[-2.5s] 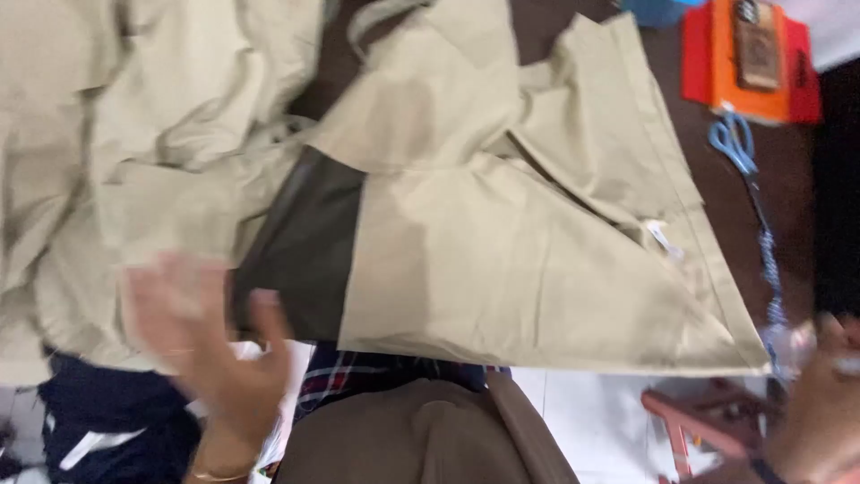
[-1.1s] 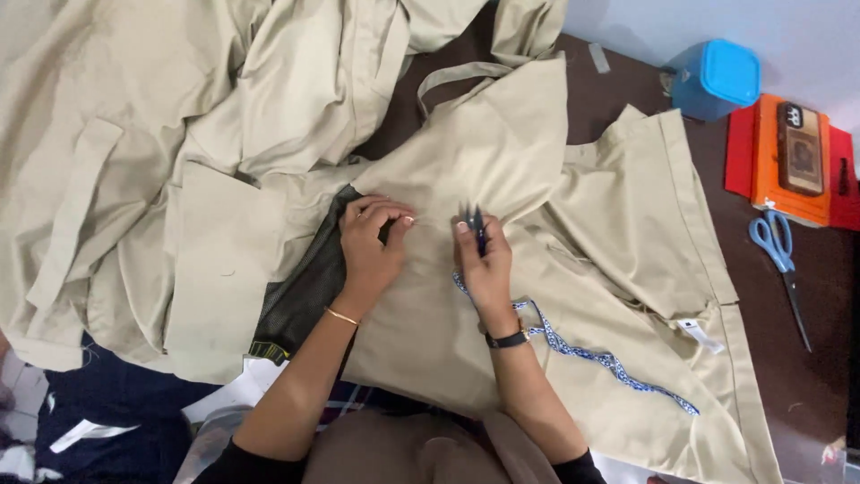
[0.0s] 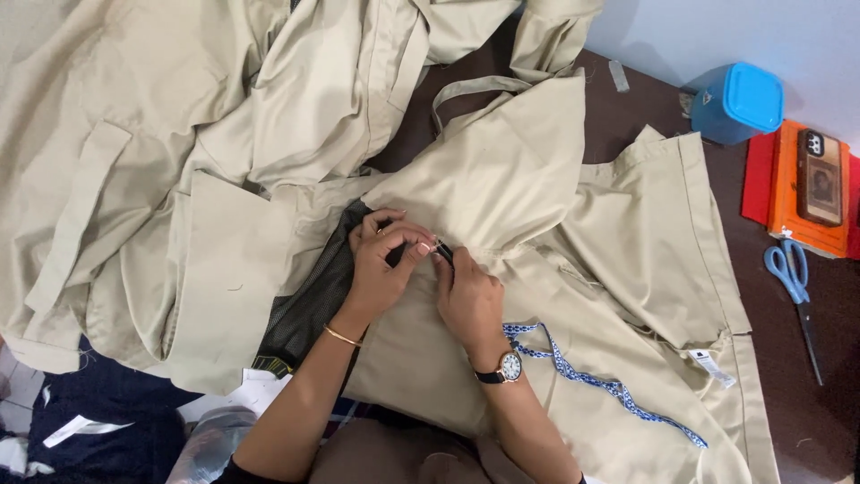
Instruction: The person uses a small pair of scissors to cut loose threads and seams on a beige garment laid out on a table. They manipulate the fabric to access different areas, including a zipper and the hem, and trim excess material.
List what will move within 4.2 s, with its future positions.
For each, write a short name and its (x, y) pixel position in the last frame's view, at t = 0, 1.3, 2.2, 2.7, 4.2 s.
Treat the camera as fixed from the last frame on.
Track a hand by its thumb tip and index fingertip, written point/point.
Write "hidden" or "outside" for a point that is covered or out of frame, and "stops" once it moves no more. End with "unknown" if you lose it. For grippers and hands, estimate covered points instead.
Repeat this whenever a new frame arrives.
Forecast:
beige jacket with dark lining: (517, 276) (517, 282) (522, 289) (505, 287) (473, 314)
small dark thread snips with blue-white cord: (445, 253) (467, 265) (433, 285) (449, 284) (340, 347)
left hand: (427, 242)/(431, 252) (421, 259)/(418, 265) (423, 264)/(418, 273) (382, 434)/(367, 457) (266, 351)/(258, 302)
right hand: (433, 258)/(451, 274) (455, 260)/(469, 282) (433, 293)/(447, 295) (438, 287)/(467, 306) (302, 329)/(290, 321)

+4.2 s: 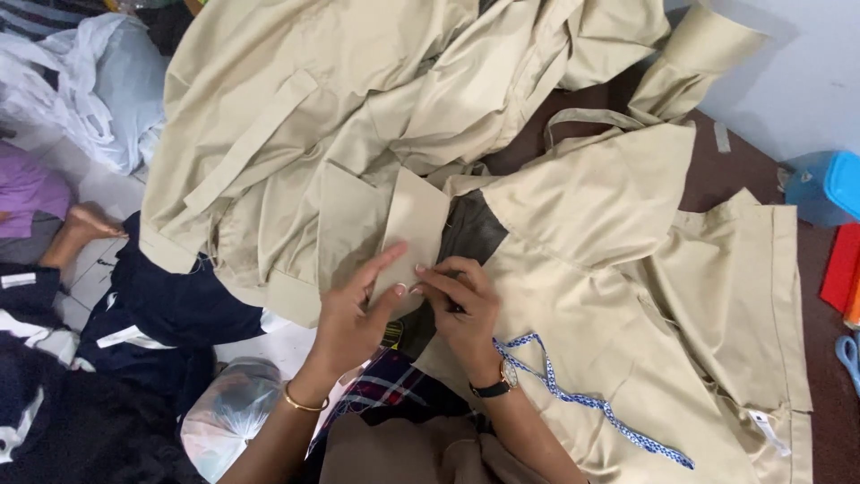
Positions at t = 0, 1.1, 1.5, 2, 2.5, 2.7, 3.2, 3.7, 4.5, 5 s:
beige jacket with dark lining: (585, 296) (583, 285) (582, 286) (588, 286) (592, 284) (592, 283) (595, 284) (596, 282) (594, 285) (588, 287)
small dark thread snips with blue-white cord: (450, 298) (402, 430) (415, 419) (559, 305) (555, 288) (555, 287) (555, 289) (545, 294) (454, 398) (419, 409)
left hand: (396, 281)/(401, 238) (407, 287)/(410, 247) (432, 225)/(430, 198) (456, 281)/(472, 261) (466, 292)/(489, 272) (466, 294)/(490, 274) (467, 295)/(491, 276) (468, 300)/(489, 280) (415, 271)/(426, 251) (405, 245)/(404, 220)
right hand: (419, 275)/(416, 264) (367, 443)/(412, 443) (389, 424)/(388, 431) (515, 283)/(512, 269) (505, 270)/(505, 262) (507, 273)/(505, 269) (508, 273)/(511, 274) (523, 271)/(517, 267) (422, 399)/(422, 405) (385, 428)/(395, 424)

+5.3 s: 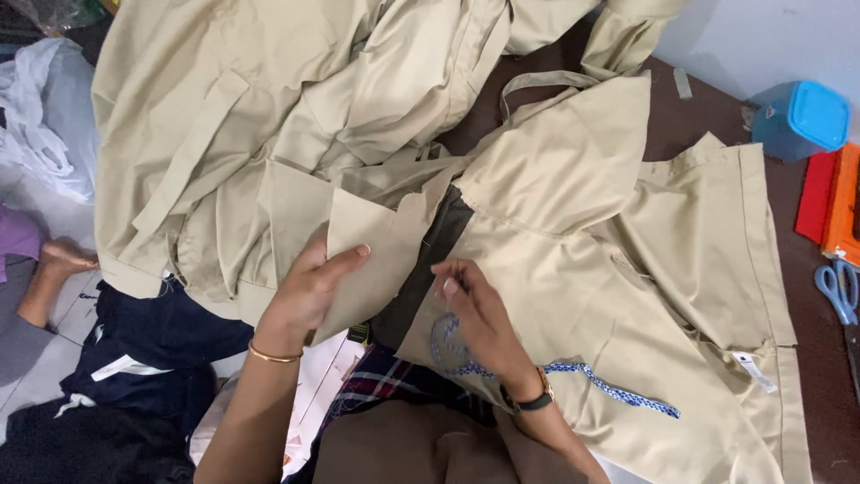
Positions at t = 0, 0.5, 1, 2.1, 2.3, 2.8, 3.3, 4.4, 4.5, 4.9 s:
small dark thread snips with blue-white cord: (460, 285) (437, 262) (436, 258) (437, 265) (437, 265) (437, 264) (440, 287) (469, 287) (465, 291) (472, 287)
left hand: (372, 247)/(377, 216) (371, 258)/(375, 249) (366, 263)/(372, 251) (360, 268)/(364, 258) (363, 269)/(368, 258) (366, 268)/(374, 256) (365, 273)/(375, 258) (428, 221)/(424, 227) (425, 224)/(425, 238) (398, 236)/(405, 255)
right hand: (449, 280)/(432, 271) (431, 262)/(427, 261) (434, 257)/(425, 268) (427, 261)/(424, 267) (429, 260)/(425, 268) (431, 262)/(427, 272) (420, 281)/(423, 296) (446, 270)/(450, 285) (448, 276)/(452, 292) (457, 283)/(457, 290)

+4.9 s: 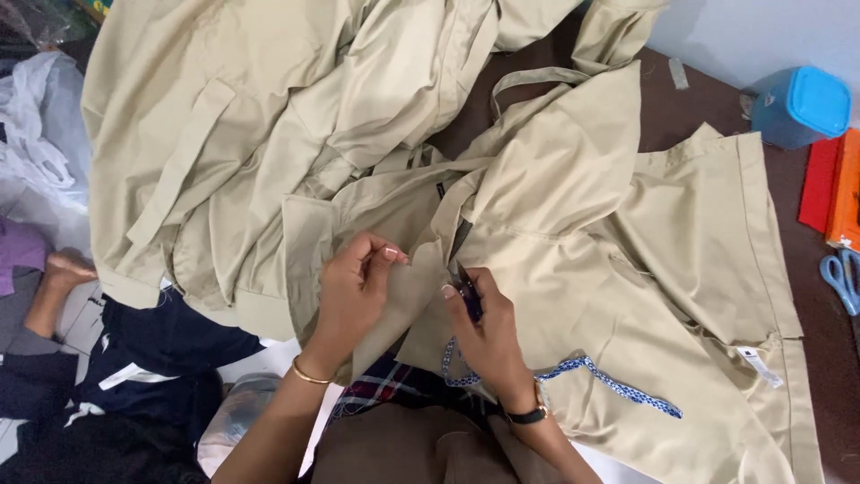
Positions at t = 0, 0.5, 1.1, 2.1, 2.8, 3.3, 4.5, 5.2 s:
small dark thread snips with blue-white cord: (466, 290) (432, 295) (434, 302) (450, 295) (428, 282) (436, 288) (484, 299) (483, 308)
left hand: (388, 243)/(397, 261) (395, 253)/(406, 273) (407, 273)/(421, 298) (418, 300)/(374, 270) (390, 286)/(399, 292) (413, 300)/(423, 305) (456, 332)/(459, 321) (447, 285)/(445, 294)
right hand: (451, 287)/(451, 294) (423, 301)/(437, 306) (420, 294)/(427, 310) (430, 290)/(430, 298) (419, 296)/(431, 287) (426, 299)/(446, 295) (459, 308)/(452, 308) (446, 313)/(447, 299)

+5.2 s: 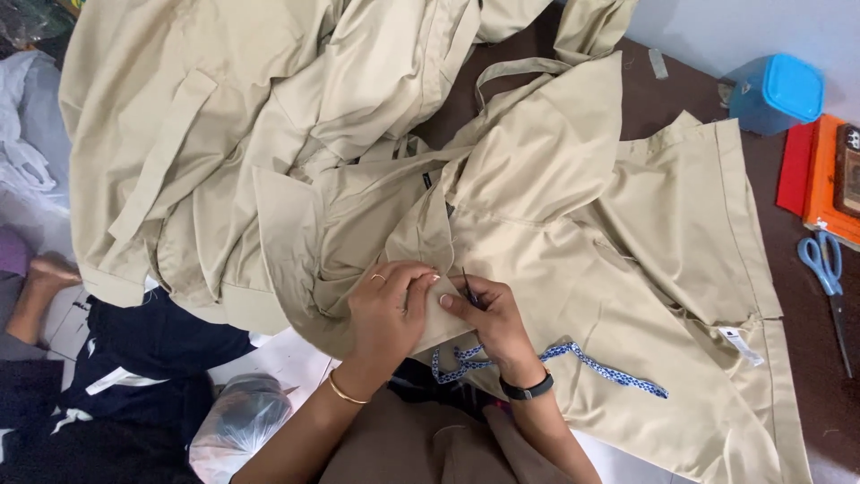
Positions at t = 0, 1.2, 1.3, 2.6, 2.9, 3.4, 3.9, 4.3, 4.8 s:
small dark thread snips with blue-white cord: (470, 292) (464, 292) (464, 293) (470, 285) (460, 292) (457, 288) (479, 293) (438, 292) (442, 262)
left hand: (433, 269)/(432, 277) (449, 277)/(442, 287) (447, 278)/(443, 289) (430, 276)/(428, 287) (435, 277)/(432, 291) (448, 277)/(441, 291) (397, 285)/(408, 309) (426, 271)/(404, 224) (422, 263)/(412, 233)
right hand: (434, 298)/(434, 285) (463, 305)/(473, 301) (462, 305)/(473, 304) (462, 293)/(475, 289) (458, 304)/(474, 302) (464, 299)/(479, 313) (451, 295)/(450, 282) (416, 303)/(411, 263) (424, 265)/(431, 254)

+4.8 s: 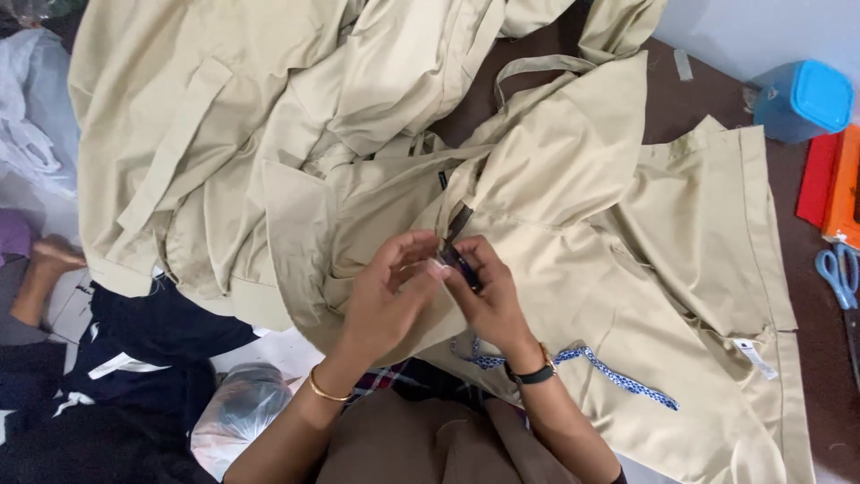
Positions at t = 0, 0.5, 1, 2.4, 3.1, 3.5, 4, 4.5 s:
left hand: (442, 267)/(432, 234) (409, 251)/(417, 242) (411, 250)/(424, 244) (430, 260)/(422, 248) (436, 259)/(434, 251) (435, 264)/(434, 254) stops
right hand: (443, 267)/(449, 255) (440, 263)/(446, 258) (439, 258)/(444, 259) (456, 260)/(450, 268) (462, 253)/(465, 250) (464, 254)/(469, 251) (466, 259)/(473, 258) (466, 255)/(473, 258)

